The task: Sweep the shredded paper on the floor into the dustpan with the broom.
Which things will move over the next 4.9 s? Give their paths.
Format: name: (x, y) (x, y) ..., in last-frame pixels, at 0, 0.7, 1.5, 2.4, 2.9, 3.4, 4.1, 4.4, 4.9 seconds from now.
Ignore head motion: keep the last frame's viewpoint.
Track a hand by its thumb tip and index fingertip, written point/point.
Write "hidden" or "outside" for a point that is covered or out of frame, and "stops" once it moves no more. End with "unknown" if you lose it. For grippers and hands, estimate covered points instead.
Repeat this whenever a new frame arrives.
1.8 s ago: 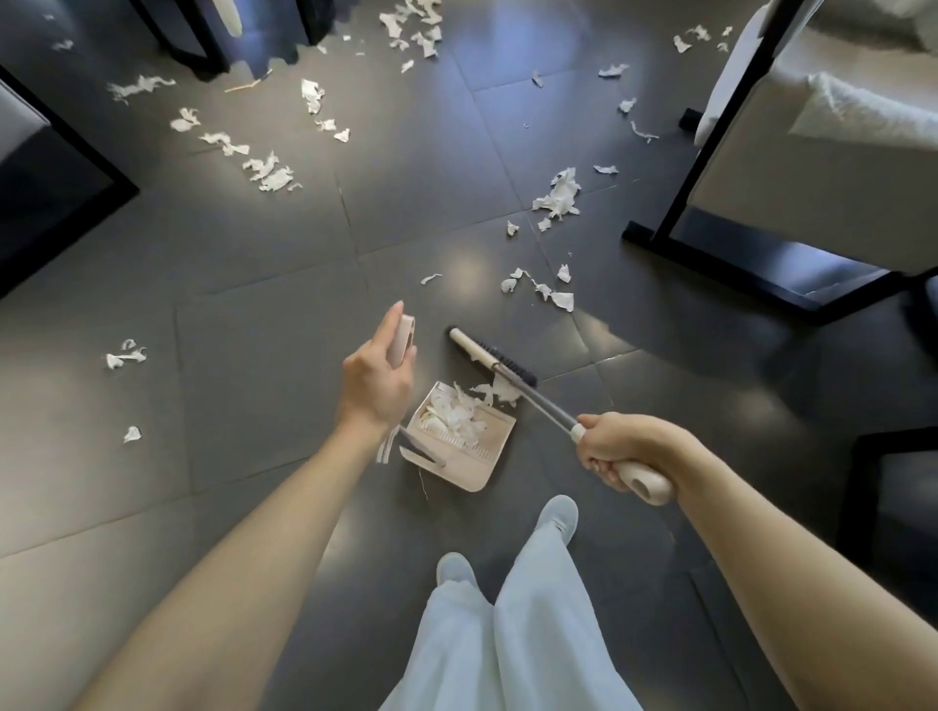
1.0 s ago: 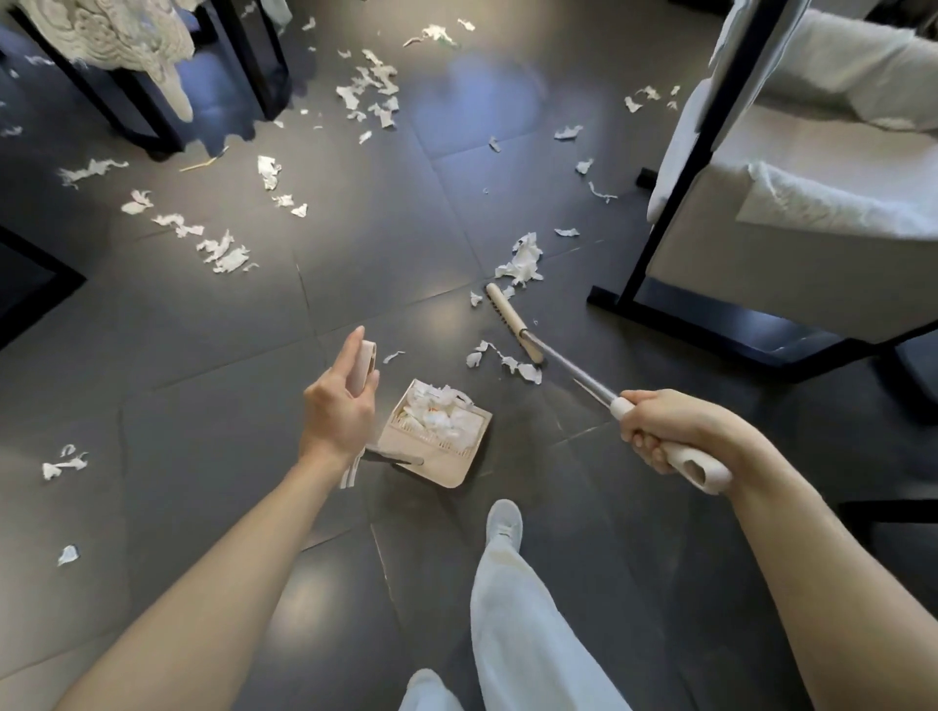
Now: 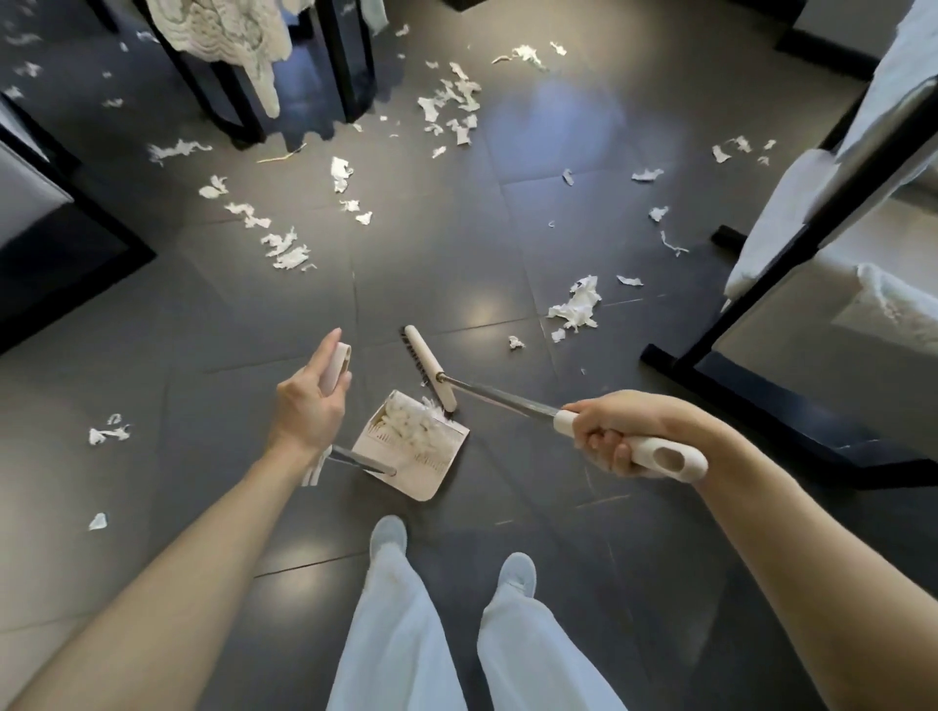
broom with white grip: (501, 399) (349, 365) (595, 214) (549, 252) (619, 278) (568, 262) (526, 227) (589, 184) (721, 137)
beige long-handled dustpan: (406, 447) (294, 385) (451, 255) (503, 214) (526, 229) (523, 232) (487, 207) (531, 166) (626, 128)
bunch of shredded white paper: (410, 427) (298, 365) (459, 240) (512, 202) (546, 222) (536, 217) (540, 171) (541, 152) (638, 117)
left hand: (345, 375)/(334, 331) (266, 305)/(261, 265) (419, 194)/(427, 157) (509, 149)/(519, 122) (539, 168)/(558, 139) (554, 169)/(572, 141) (504, 136)/(514, 109) (531, 100)/(540, 71) (625, 75)/(634, 49)
right hand: (578, 437)/(550, 428) (403, 411)/(386, 407) (622, 267)/(624, 246) (594, 314)/(582, 292) (629, 341)/(644, 321) (575, 315)/(584, 298) (548, 261)/(538, 256) (617, 226)/(616, 214) (736, 170)/(733, 164)

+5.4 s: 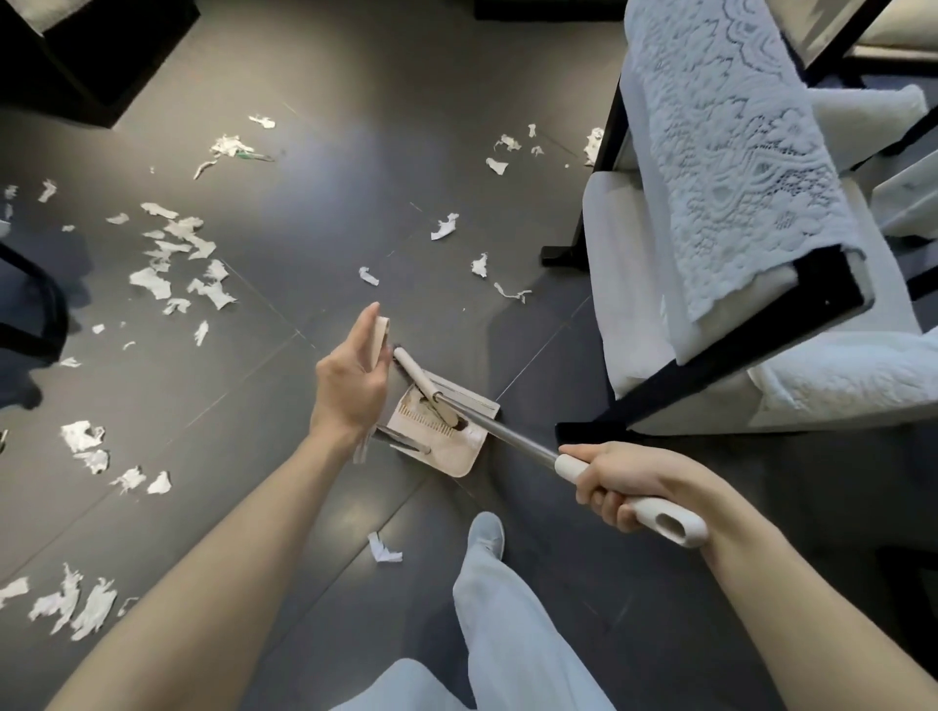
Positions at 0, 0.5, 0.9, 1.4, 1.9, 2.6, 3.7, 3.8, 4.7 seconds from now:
broom with white grip: (501, 431) outside outside outside (284, 687) (345, 222) (411, 144) (414, 114) outside
beige long-handled dustpan: (437, 428) outside outside outside outside (273, 324) (319, 177) (328, 155) outside
bunch of shredded white paper: (380, 536) outside outside outside (182, 696) (273, 308) (320, 162) (330, 139) outside
left hand: (386, 346)/(372, 306) (175, 689)/(142, 625) outside outside (70, 674)/(32, 619) (221, 279)/(196, 236) (261, 135)/(249, 98) (252, 117)/(236, 79) outside
right hand: (586, 494)/(547, 452) outside outside outside outside/(351, 700) (382, 252)/(376, 249) (462, 175)/(452, 159) (466, 144)/(453, 129) outside

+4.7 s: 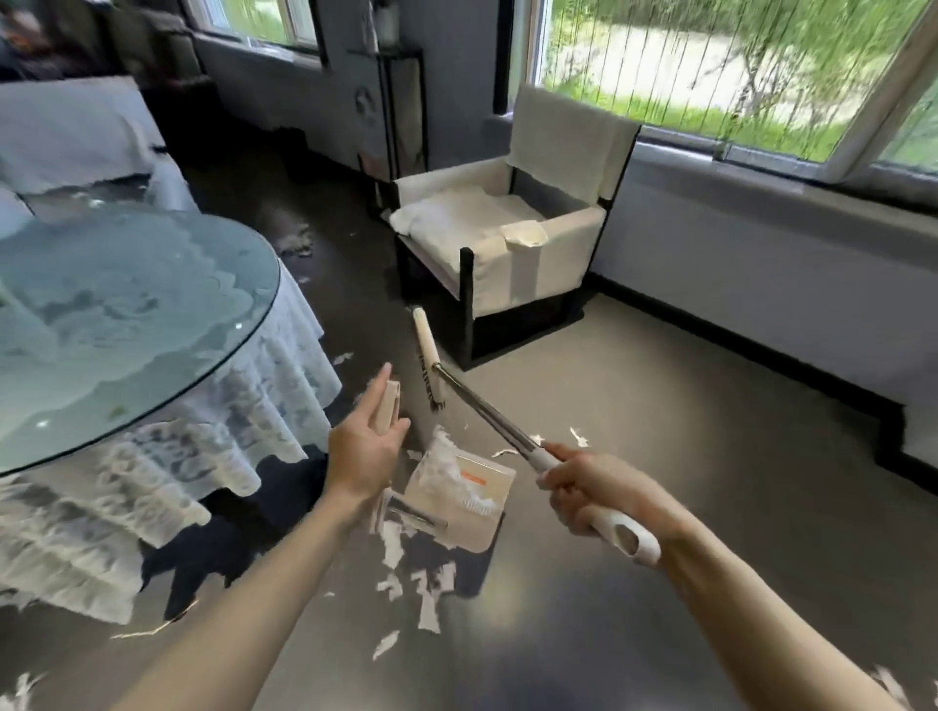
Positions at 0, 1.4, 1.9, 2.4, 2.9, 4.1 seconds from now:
broom with white grip: (491, 415) (321, 95) (267, 62) (219, 39) (187, 27) (140, 24)
beige long-handled dustpan: (453, 498) (313, 116) (260, 75) (207, 45) (177, 33) (132, 33)
bunch of shredded white paper: (453, 472) (308, 116) (256, 72) (204, 44) (179, 33) (142, 35)
left hand: (405, 421)/(387, 363) (283, 92)/(266, 69) (225, 52)/(209, 33) (181, 28)/(166, 10) (157, 19)/(147, 2) (128, 15)/(127, 2)
right hand: (542, 485)/(527, 443) (338, 110)/(340, 107) (280, 73)/(282, 74) (228, 49)/(228, 50) (196, 41)/(192, 34) (135, 35)/(137, 30)

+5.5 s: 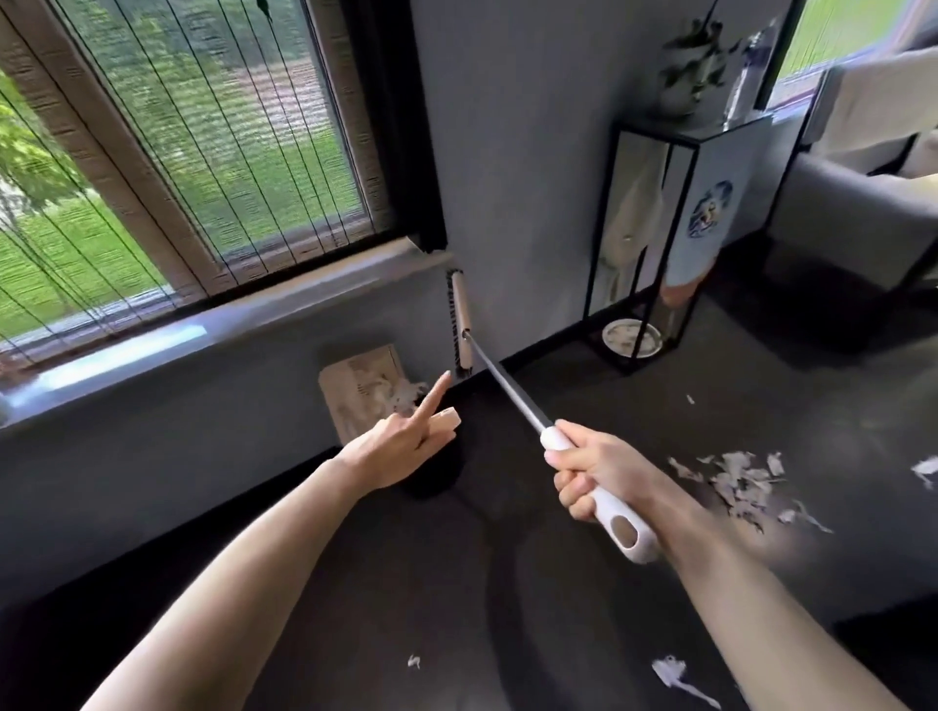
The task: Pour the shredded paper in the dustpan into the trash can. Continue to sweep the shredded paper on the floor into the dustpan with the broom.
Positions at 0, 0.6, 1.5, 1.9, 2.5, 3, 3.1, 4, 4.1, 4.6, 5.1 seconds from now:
broom with white grip: (513, 390) (548, 395) (584, 444) (604, 448) (622, 454) (735, 462) (776, 452) outside outside outside outside
beige long-handled dustpan: (366, 396) (413, 396) (431, 403) (432, 410) (441, 456) (635, 580) (696, 575) outside outside outside outside
bunch of shredded white paper: (390, 391) (426, 407) (449, 442) (449, 442) (449, 442) (449, 442) (449, 442) hidden hidden hidden hidden
left hand: (450, 429)/(450, 372) (500, 501)/(500, 435) (530, 549)/(540, 493) (531, 595)/(544, 538) (450, 272)/(410, 200) (600, 419)/(613, 360) (656, 412)/(668, 357) outside outside outside outside
right hand: (540, 454)/(541, 413) (570, 464)/(579, 426) (599, 512)/(607, 476) (618, 523)/(623, 484) (633, 520)/(636, 483) (736, 528)/(738, 511) (778, 513)/(775, 491) outside outside outside outside

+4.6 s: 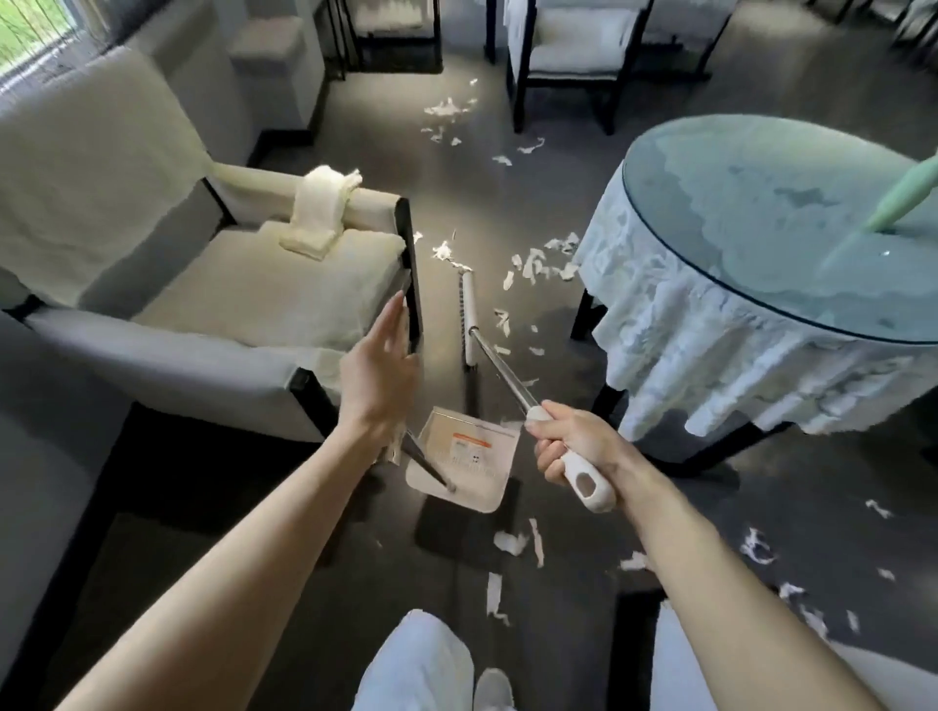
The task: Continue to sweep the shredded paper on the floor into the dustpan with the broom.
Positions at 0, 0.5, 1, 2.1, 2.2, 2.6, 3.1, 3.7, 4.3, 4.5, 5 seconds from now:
broom with white grip: (506, 372) (490, 128) (495, 40) outside outside outside outside outside outside outside outside
beige long-handled dustpan: (460, 460) (463, 170) (471, 59) outside outside outside outside outside outside outside outside
left hand: (412, 351)/(395, 288) (449, 111)/(438, 71) (454, 16)/outside outside outside outside outside outside stops
right hand: (524, 427)/(533, 402) (496, 153)/(497, 149) (499, 49)/(508, 59) outside outside outside outside outside outside outside outside

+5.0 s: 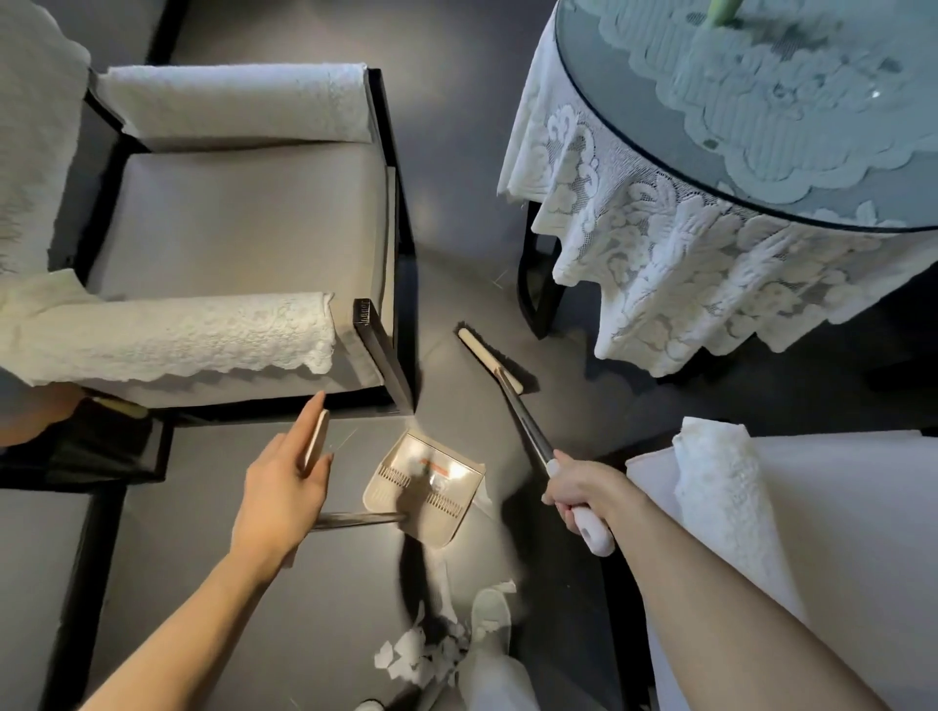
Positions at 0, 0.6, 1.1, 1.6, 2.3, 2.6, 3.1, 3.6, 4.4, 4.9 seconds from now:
broom with white grip: (528, 424) outside outside outside outside outside outside outside outside outside
beige long-handled dustpan: (421, 490) outside outside outside outside hidden hidden outside hidden hidden
pile of white paper scraps: (422, 654) (422, 654) (422, 654) (445, 671) outside outside outside outside outside outside
left hand: (326, 454)/(315, 388) (140, 680)/(109, 613) outside outside unknown
right hand: (552, 495)/(552, 452) outside outside outside outside outside outside outside outside outside

